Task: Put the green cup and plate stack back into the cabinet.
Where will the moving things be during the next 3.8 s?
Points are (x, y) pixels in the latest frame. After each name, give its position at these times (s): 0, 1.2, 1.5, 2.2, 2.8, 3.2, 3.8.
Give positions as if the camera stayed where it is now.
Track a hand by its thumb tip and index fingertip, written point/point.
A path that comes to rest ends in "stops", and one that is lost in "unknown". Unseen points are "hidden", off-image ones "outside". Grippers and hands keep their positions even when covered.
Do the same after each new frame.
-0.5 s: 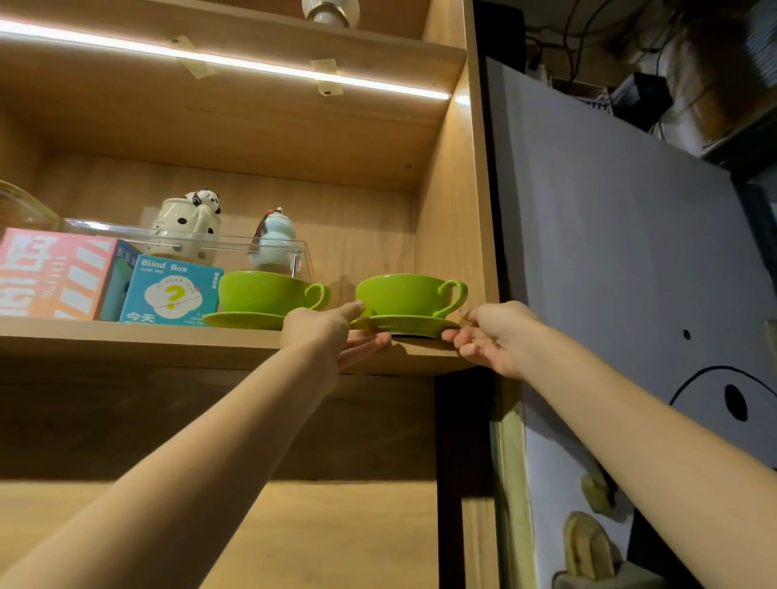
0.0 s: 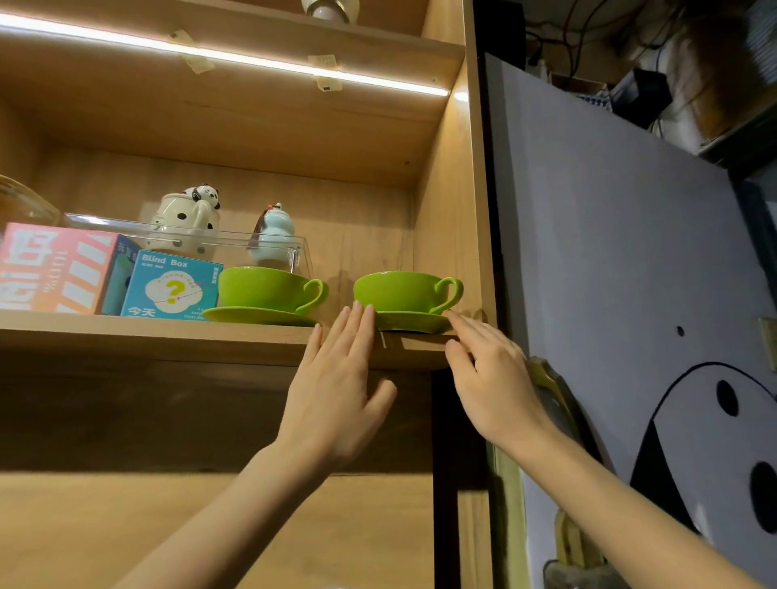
left hand: (392, 367)/(374, 288) (400, 361)/(384, 292) (410, 368)/(398, 292) (401, 367)/(393, 283) (236, 330)/(216, 281) (260, 330)/(247, 280) (267, 359)/(255, 280)
right hand: (450, 333)/(445, 298) (423, 351)/(427, 301) (431, 354)/(436, 306) (424, 348)/(445, 292) (234, 340)/(246, 282) (272, 344)/(282, 288) (283, 349)/(293, 293)

